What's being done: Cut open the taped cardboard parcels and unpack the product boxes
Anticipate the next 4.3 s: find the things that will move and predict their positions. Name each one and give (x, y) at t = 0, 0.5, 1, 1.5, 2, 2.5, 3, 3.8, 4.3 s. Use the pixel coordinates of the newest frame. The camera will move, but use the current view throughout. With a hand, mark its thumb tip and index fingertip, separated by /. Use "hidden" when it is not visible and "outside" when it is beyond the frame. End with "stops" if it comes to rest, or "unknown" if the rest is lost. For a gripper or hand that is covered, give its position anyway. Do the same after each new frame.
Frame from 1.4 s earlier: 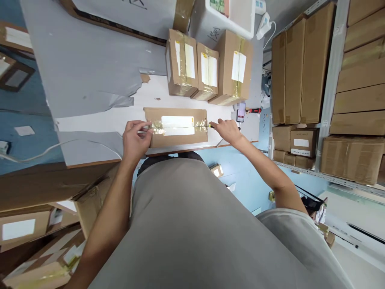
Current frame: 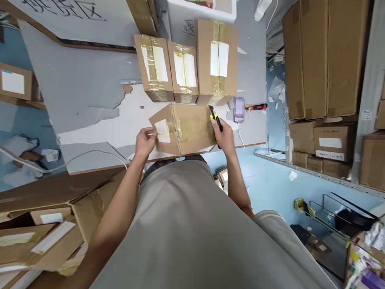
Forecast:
black and yellow utility knife: (216, 119) (203, 125) (174, 149) (170, 151) (169, 153) (166, 150) (217, 140) (211, 139) (213, 144)
left hand: (157, 134)/(153, 130) (153, 126)/(157, 121) (166, 128)/(164, 119) (166, 128)/(165, 120) (165, 128)/(165, 121) (161, 127)/(162, 121) (164, 122)/(163, 118) (208, 137)/(210, 121) (209, 136)/(213, 123)
right hand: (212, 119)/(208, 125) (201, 127)/(201, 122) (172, 153)/(173, 141) (168, 155)/(173, 141) (170, 161)/(173, 152) (169, 159)/(171, 149) (215, 144)/(217, 134) (212, 142)/(211, 132) (214, 149)/(213, 146)

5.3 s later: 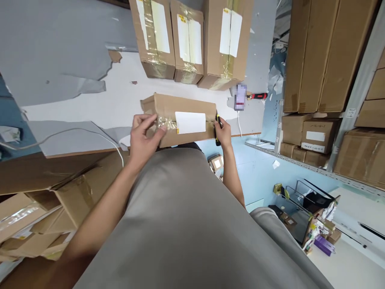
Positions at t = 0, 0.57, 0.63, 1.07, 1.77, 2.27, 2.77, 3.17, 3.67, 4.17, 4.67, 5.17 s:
long taped cardboard parcel with white label: (182, 120) (191, 120) (192, 119) (193, 119) (193, 122) (191, 122) (177, 120) (199, 119) (197, 118) (200, 118) stops
black and yellow utility knife: (218, 128) (199, 122) (189, 125) (180, 122) (227, 122) (226, 122) (214, 122) (224, 116) (224, 118) (189, 133) (186, 131) (182, 128)
left hand: (165, 127)/(161, 115) (174, 127)/(171, 117) (174, 127)/(172, 117) (175, 125)/(172, 116) (173, 125)/(169, 116) (174, 122)/(165, 116) (154, 121)/(147, 115) (178, 125)/(176, 119) (185, 126)/(178, 95) (186, 126)/(179, 95) (183, 125)/(178, 94) (182, 126)/(180, 95)
right hand: (215, 120)/(212, 117) (200, 124)/(196, 115) (193, 127)/(187, 120) (191, 124)/(182, 120) (230, 124)/(222, 121) (230, 126)/(225, 124) (215, 122)/(210, 123) (226, 120)/(221, 112) (224, 119)/(221, 108) (190, 136)/(191, 125) (186, 135)/(187, 126) (185, 134)/(185, 130)

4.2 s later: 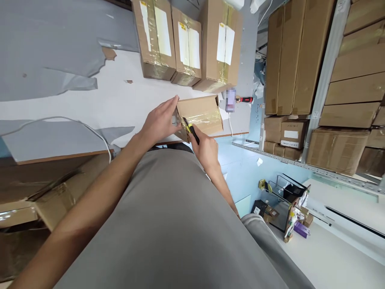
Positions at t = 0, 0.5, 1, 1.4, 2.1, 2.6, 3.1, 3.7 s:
black and yellow utility knife: (191, 131) (189, 129) (184, 127) (188, 132) (195, 138) (194, 139) (188, 131) (222, 122)
left hand: (186, 126)/(180, 96) (184, 124)/(180, 94) (183, 125)/(181, 96) (184, 126)/(180, 99) (189, 142)/(186, 124) (187, 143)/(185, 126) (185, 142)/(181, 133) (186, 136)/(164, 106)
right hand: (193, 134)/(192, 124) (189, 133)/(188, 124) (189, 132)/(187, 128) (191, 139)/(190, 135) (196, 141)/(195, 131) (197, 145)/(194, 136) (194, 138)/(189, 134) (222, 124)/(219, 121)

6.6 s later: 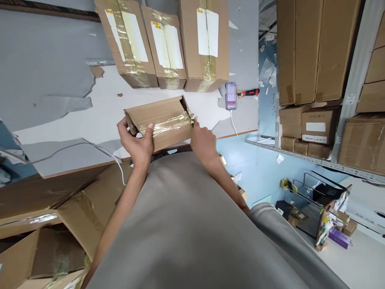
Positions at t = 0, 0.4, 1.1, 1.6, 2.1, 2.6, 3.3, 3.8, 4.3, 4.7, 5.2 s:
long taped cardboard parcel with white label: (159, 124) (165, 124) (163, 122) (172, 129) (134, 140) (91, 163) (20, 173) (90, 153) (138, 140) (101, 130) (101, 130)
black and yellow utility knife: (199, 121) (218, 121) (210, 125) stops
green product box with pink picture: hidden hidden hidden (136, 126) (136, 126) (136, 126) (136, 126) (144, 128) (155, 125) (145, 130) (108, 111)
left hand: (152, 128)/(130, 118) (153, 128)/(133, 119) (125, 126)/(127, 120) (144, 115)/(147, 119) (133, 132)/(113, 119) (119, 134)/(114, 127) (128, 149)/(137, 135) (156, 143)/(137, 118) (156, 128)/(143, 117) (133, 134)/(130, 129) (104, 141)/(108, 115)

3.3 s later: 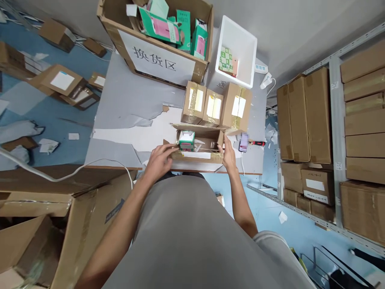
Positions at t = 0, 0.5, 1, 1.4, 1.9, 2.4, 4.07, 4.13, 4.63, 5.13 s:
long taped cardboard parcel with white label: (199, 144) (209, 145) (215, 147) (227, 137) stops
green product box with pink picture: (186, 140) (187, 147) (190, 148) (188, 149) (195, 132) (194, 133) (186, 120) (190, 119) (194, 126) (188, 67)
left hand: (170, 159)/(178, 152) (187, 161)/(182, 140) (189, 150)/(183, 141) (178, 150)/(175, 146) (178, 147)/(177, 134) (174, 146)/(191, 141) (189, 146)/(175, 130) (191, 146)/(178, 129) (185, 140)/(179, 129) (182, 88)/(170, 79)
right hand: (218, 144)/(220, 134) (221, 145)/(218, 141) (221, 146)/(219, 138) (233, 147)/(225, 143) (204, 141)/(221, 116) (205, 124)/(209, 105) (177, 134)/(198, 112) (179, 132)/(201, 111) (192, 132)/(201, 113) (185, 92)/(187, 74)

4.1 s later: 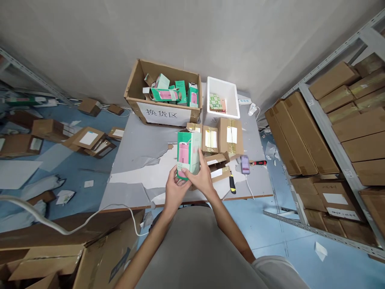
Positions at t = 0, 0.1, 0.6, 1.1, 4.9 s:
green product box with pink picture: (188, 155) (191, 154) (194, 160) (184, 121) hidden
left hand: (193, 177)/(181, 164) (195, 177)/(183, 164) (189, 172)/(183, 163) (183, 132)/(174, 127) (245, 218)/(237, 224)
right hand: (182, 168)/(198, 146) (184, 166)/(200, 145) (194, 165)/(200, 147) (185, 136)/(186, 122) (245, 214)/(242, 216)

